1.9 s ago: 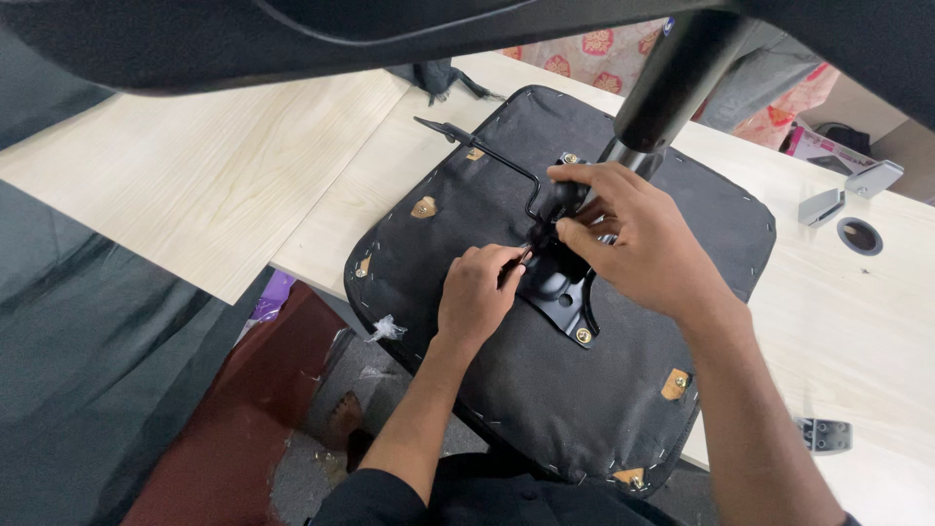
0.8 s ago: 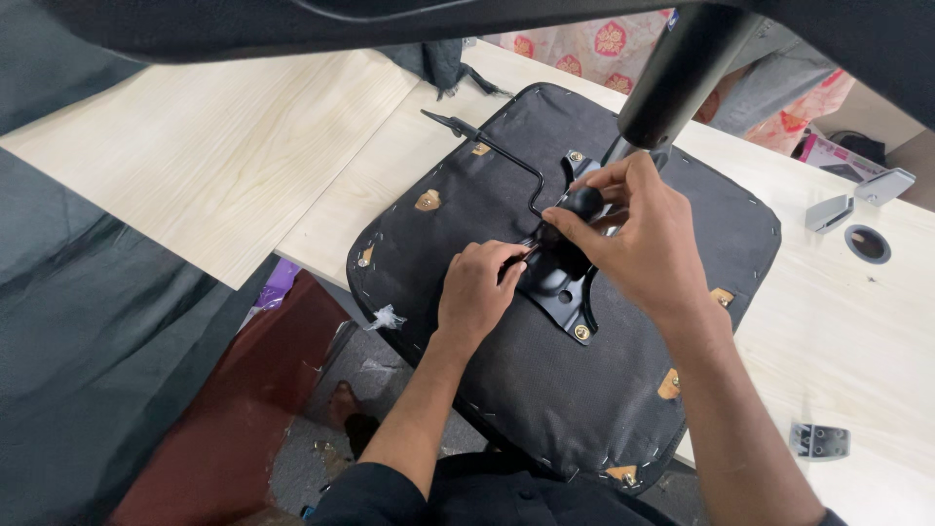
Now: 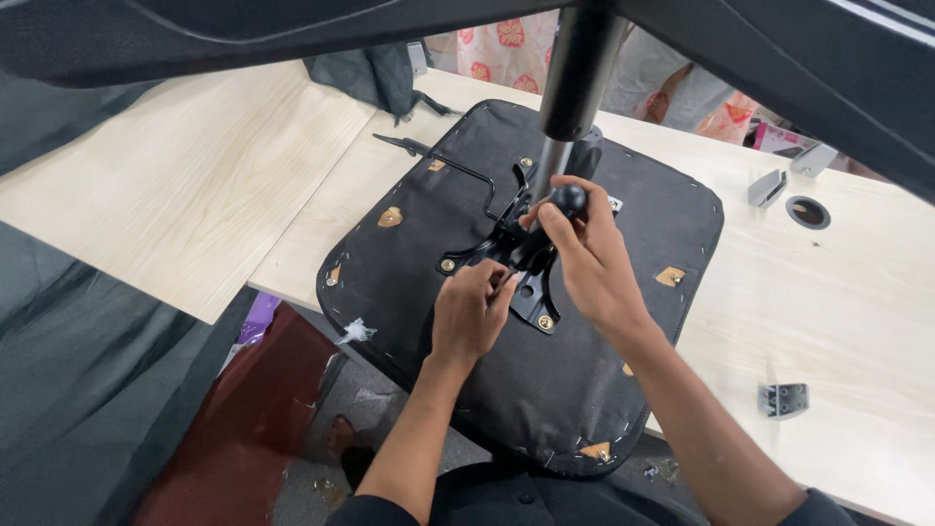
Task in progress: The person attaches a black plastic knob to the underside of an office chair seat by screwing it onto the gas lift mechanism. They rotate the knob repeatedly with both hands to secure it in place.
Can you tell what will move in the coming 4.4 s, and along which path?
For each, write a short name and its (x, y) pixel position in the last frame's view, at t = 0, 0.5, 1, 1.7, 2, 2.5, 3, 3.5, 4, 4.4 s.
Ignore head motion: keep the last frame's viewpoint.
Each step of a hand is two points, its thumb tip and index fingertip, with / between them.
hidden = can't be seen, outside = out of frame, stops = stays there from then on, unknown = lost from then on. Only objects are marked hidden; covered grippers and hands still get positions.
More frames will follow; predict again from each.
black-handled screwdriver: (541, 234) (668, 251) (747, 231) (713, 259) (673, 272) (580, 233) (626, 222) (590, 213) (556, 178) (551, 168)
black office chair: (526, 278) (526, 278) (526, 278) (526, 278) (526, 278) (526, 278) (531, 258) (535, 259) (535, 265) (541, 274)
left hand: (517, 277)/(506, 283) (632, 250)/(615, 263) (786, 191)/(709, 232) (678, 208)/(611, 234) (652, 210)/(604, 234) (535, 225)/(536, 219) (592, 303)/(550, 256) (664, 366)/(581, 270) (650, 395)/(604, 285) (580, 430)/(578, 313)
right hand: (550, 205)/(549, 183) (766, 172)/(682, 195) (899, 145)/(762, 188) (883, 170)/(743, 204) (749, 185)/(688, 205) (538, 222)/(549, 228) (560, 187)/(574, 146) (537, 172)/(542, 141) (531, 172)/(550, 140) (521, 177)/(543, 140)

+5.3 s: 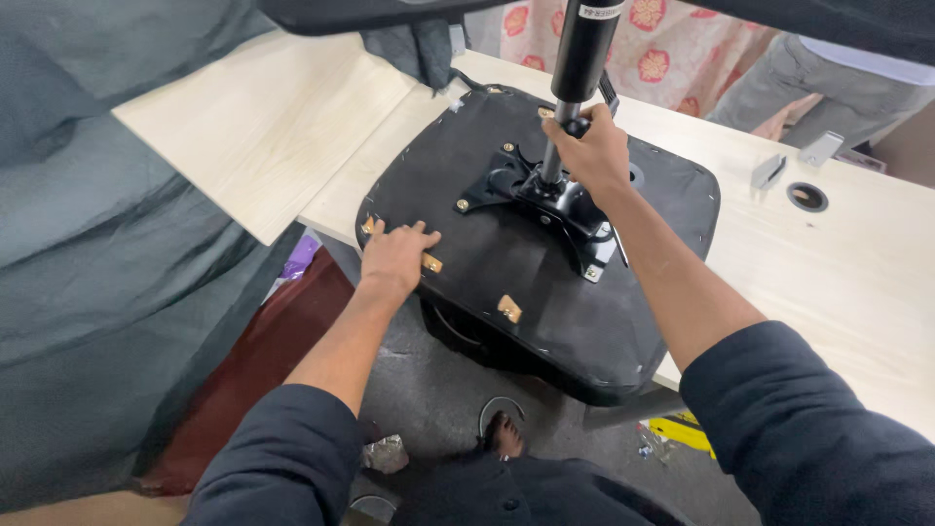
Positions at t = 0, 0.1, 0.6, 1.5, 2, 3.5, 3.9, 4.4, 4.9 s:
black-handled screwdriver: (596, 183) (596, 190) (599, 200) (594, 193) (596, 192) (558, 197) (559, 197) (557, 199) (557, 208)
black office chair: (541, 226) (536, 225) (536, 222) (566, 239) (578, 223) (567, 209) stops
left hand: (415, 250)/(439, 235) (418, 254)/(428, 227) (623, 345)/(558, 270) (561, 277)/(555, 276) (542, 264)/(535, 259) (548, 251)/(541, 245) (549, 258)/(542, 251) (549, 265)/(542, 255) (545, 266)/(540, 255)
right hand: (543, 122)/(573, 126) (543, 128)/(573, 133) (548, 144)/(567, 124) (524, 136)/(539, 148) (556, 117)/(565, 123) (555, 197)/(552, 151) (564, 186)/(554, 146) (577, 182)/(560, 154) (567, 192)/(549, 163)

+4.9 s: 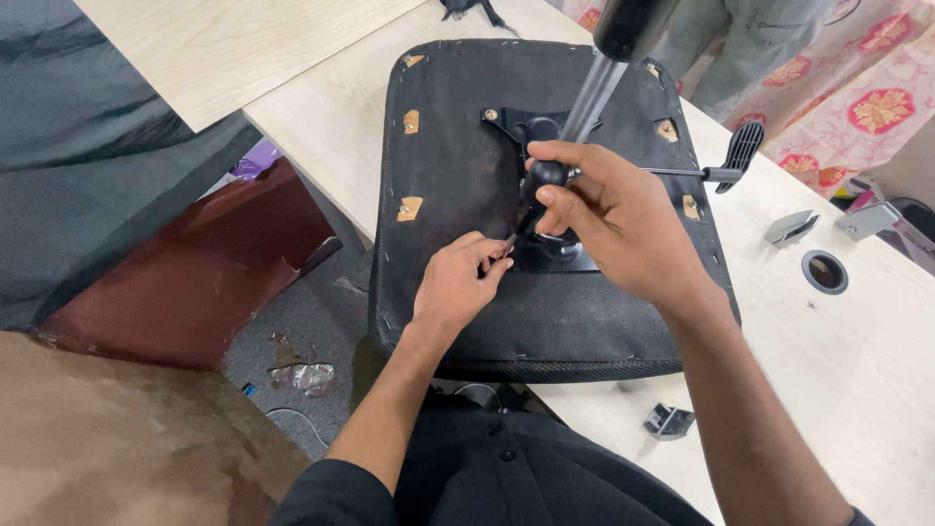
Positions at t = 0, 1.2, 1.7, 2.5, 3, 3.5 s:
right hand: (543, 195)/(535, 151) (561, 212)/(549, 158) (552, 209)/(555, 150) (550, 227)/(530, 176) (539, 213)/(554, 173) (545, 209)/(560, 171)

